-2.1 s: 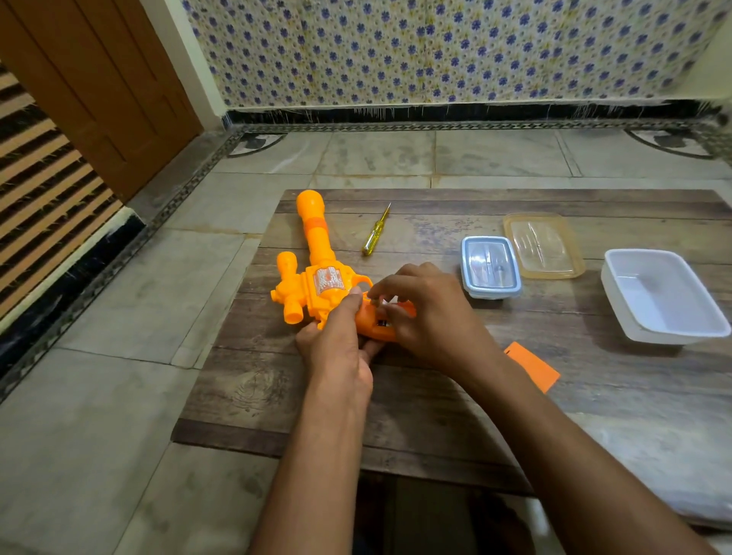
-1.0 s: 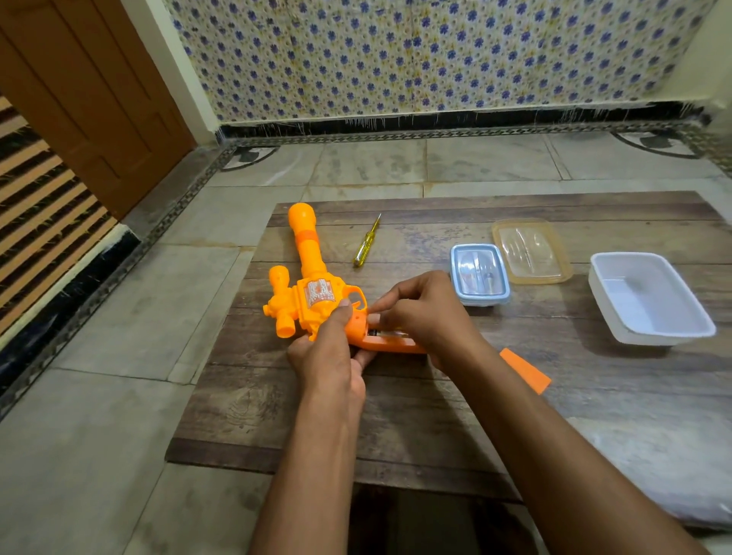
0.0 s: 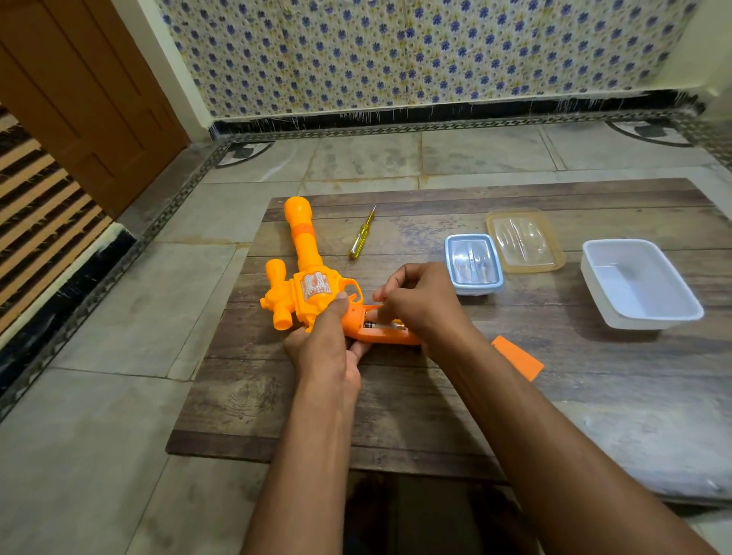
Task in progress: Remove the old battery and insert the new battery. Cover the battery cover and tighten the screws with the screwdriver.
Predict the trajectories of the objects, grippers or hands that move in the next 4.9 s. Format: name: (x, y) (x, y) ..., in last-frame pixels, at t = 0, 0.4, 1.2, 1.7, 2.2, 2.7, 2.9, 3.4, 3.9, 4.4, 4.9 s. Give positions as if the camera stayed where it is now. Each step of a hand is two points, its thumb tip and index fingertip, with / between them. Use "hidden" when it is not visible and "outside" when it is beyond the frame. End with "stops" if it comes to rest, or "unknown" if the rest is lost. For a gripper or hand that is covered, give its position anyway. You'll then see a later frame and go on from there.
orange battery cover: (518, 358) (514, 358) (507, 357) (456, 320) (395, 322) (389, 328) (387, 326) (388, 327) (385, 328) (383, 318) (381, 317)
left hand: (353, 297)/(333, 298) (356, 297)/(334, 298) (367, 303)/(328, 301) (366, 303)/(328, 300) (362, 302)/(330, 300) stops
right hand: (383, 313)/(386, 300) (403, 304)/(409, 299) (505, 355)/(523, 336) (449, 330)/(450, 305) (388, 333)/(383, 297) (368, 349)/(367, 314) (368, 339)/(367, 314) (379, 341)/(375, 317) (376, 340)/(371, 317) (376, 334)/(384, 288) (370, 328)/(384, 292)

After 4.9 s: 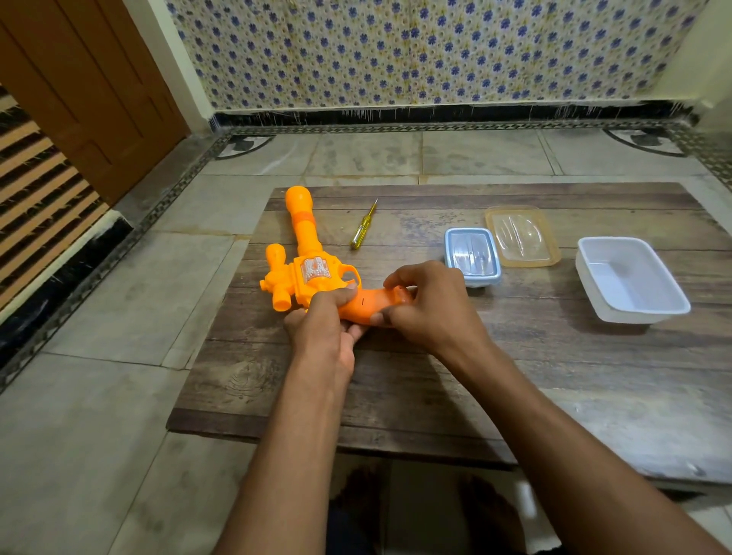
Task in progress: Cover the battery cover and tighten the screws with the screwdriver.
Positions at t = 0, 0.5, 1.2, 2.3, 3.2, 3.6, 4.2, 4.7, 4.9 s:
small metal screw: hidden hidden hidden (462, 341) (398, 304) (389, 306) (387, 308) (390, 307) (391, 303)
left hand: (360, 290)/(334, 279) (371, 301)/(344, 287) (372, 300)/(343, 287) (375, 301)/(343, 291) (379, 315)/(357, 299) (384, 315)/(364, 300) (375, 306)/(353, 293) stops
right hand: (371, 314)/(385, 280) (389, 313)/(392, 281) (484, 335)/(470, 335) (462, 328)/(461, 331) (398, 308)/(399, 304) (391, 305)/(391, 300) (389, 309)/(391, 302) (390, 312)/(395, 302) (387, 308)/(396, 297)

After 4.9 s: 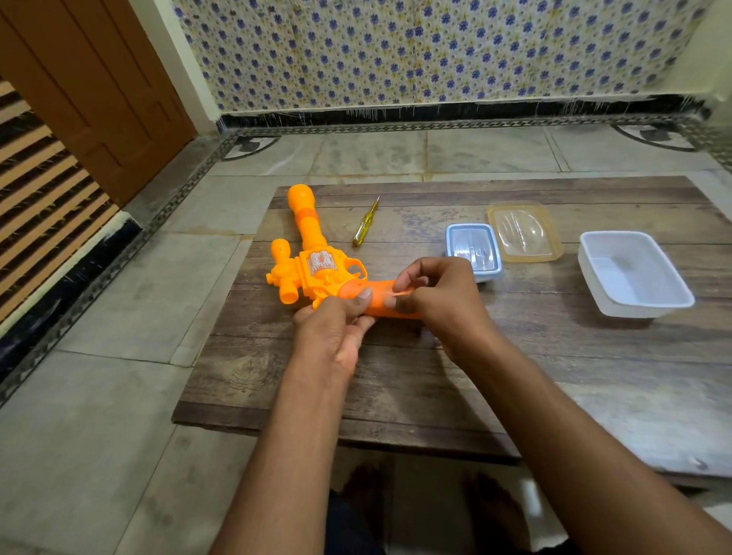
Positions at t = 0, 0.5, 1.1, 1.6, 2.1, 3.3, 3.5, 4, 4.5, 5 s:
orange toy gun: (323, 269) (323, 267) (315, 268) (318, 268) (319, 269) (332, 255) stops
orange battery cover: (387, 300) (387, 301) (384, 304) (388, 302) (388, 307) (404, 292) stops
small metal screw: (391, 298) (388, 296) (383, 309) (385, 306) (384, 310) (399, 295) stops
yellow screwdriver: (365, 224) (365, 224) (365, 224) (359, 239) (419, 227) (436, 240) (434, 241) (433, 241) (412, 240) (421, 242)
left hand: (373, 299)/(351, 290) (373, 301)/(352, 288) (363, 293)/(343, 282) (365, 292)/(339, 283) (364, 291)/(347, 282) (383, 274)/(363, 269) (385, 275)/(364, 270) (385, 274)/(359, 274) (387, 278)/(362, 276) (388, 276)/(366, 272)
right hand: (387, 303)/(395, 291) (391, 299)/(388, 288) (377, 243)/(349, 231) (376, 235)/(354, 232) (409, 237)/(403, 230) (412, 257)/(417, 244) (412, 257)/(416, 246) (408, 257)/(417, 252) (400, 268)/(420, 179) (401, 269)/(418, 193)

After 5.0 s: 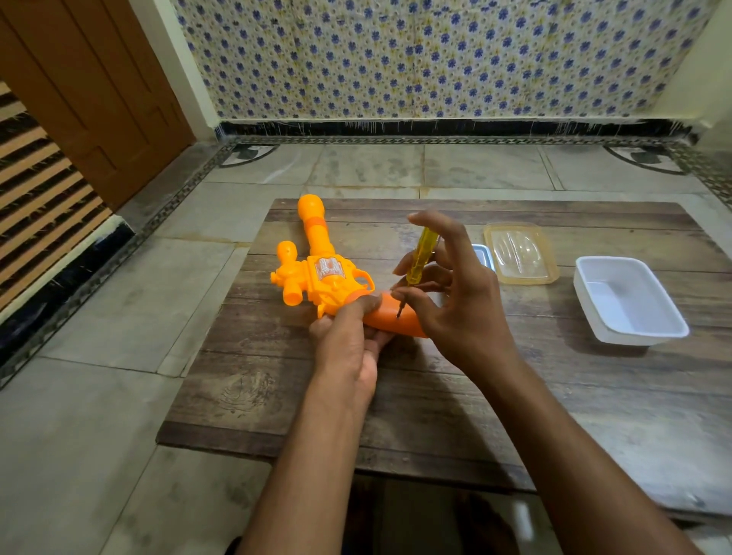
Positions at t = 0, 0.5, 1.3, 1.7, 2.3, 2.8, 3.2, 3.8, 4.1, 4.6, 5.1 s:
right hand: (398, 292)/(417, 217) (417, 267)/(421, 214) (428, 246)/(420, 220) (412, 250)/(413, 214) (421, 242)/(413, 228) (419, 244)/(416, 223) (422, 250)/(410, 223) (411, 242)/(417, 228) (412, 249)/(411, 225) (409, 248)/(413, 217) (418, 246)/(408, 225)

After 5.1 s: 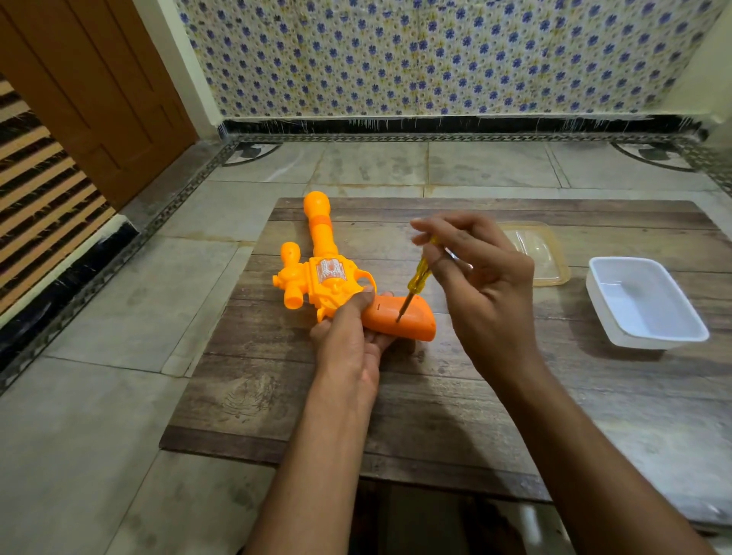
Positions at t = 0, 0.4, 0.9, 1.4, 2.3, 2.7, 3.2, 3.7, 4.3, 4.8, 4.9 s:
yellow screwdriver: (421, 272) (420, 276) (417, 274) (418, 275) (414, 277) stops
right hand: (428, 247)/(418, 226) (413, 253)/(416, 222) (421, 247)/(418, 230) (413, 248)/(416, 229) (403, 260)/(408, 235) (420, 259)/(406, 239) (392, 265)/(407, 249) (414, 265)/(407, 237) (390, 267)/(408, 252) (387, 265)/(418, 246) (386, 265)/(418, 248)

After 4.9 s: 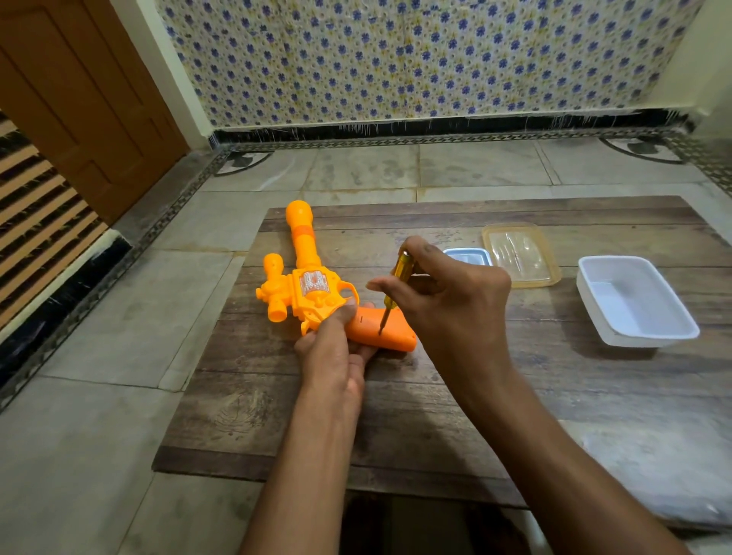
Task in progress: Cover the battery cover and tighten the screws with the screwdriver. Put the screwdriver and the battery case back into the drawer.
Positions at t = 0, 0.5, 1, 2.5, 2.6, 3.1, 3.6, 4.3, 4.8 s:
orange toy gun: (315, 288) (316, 286) (316, 302) (301, 317) stops
orange battery cover: (383, 328) (383, 327) (379, 353) (360, 367) (371, 367) stops
small metal screw: (380, 333) (378, 329) (376, 358) (358, 376) (357, 375) (349, 373) stops
yellow screwdriver: (396, 286) (401, 285) hidden (378, 289) stops
translucent yellow lid: (520, 255) (520, 255) (520, 255) (520, 255) (520, 255) (520, 255) (521, 256) (520, 264) (533, 229)
left hand: (362, 304)/(348, 302) (363, 303)/(349, 299) (359, 323)/(344, 317) (326, 320)/(285, 315) (351, 307)/(325, 300) (487, 350)/(475, 327) (490, 350)/(474, 324) (487, 349)/(470, 318) (499, 318)/(498, 311)
right hand: (372, 277)/(403, 257) (389, 271)/(414, 252) (396, 282)/(391, 265) (389, 296)/(389, 284) (413, 278)/(409, 269) (536, 298)/(521, 275) (530, 304)/(515, 267) (536, 298)/(525, 293) (559, 258)/(556, 257)

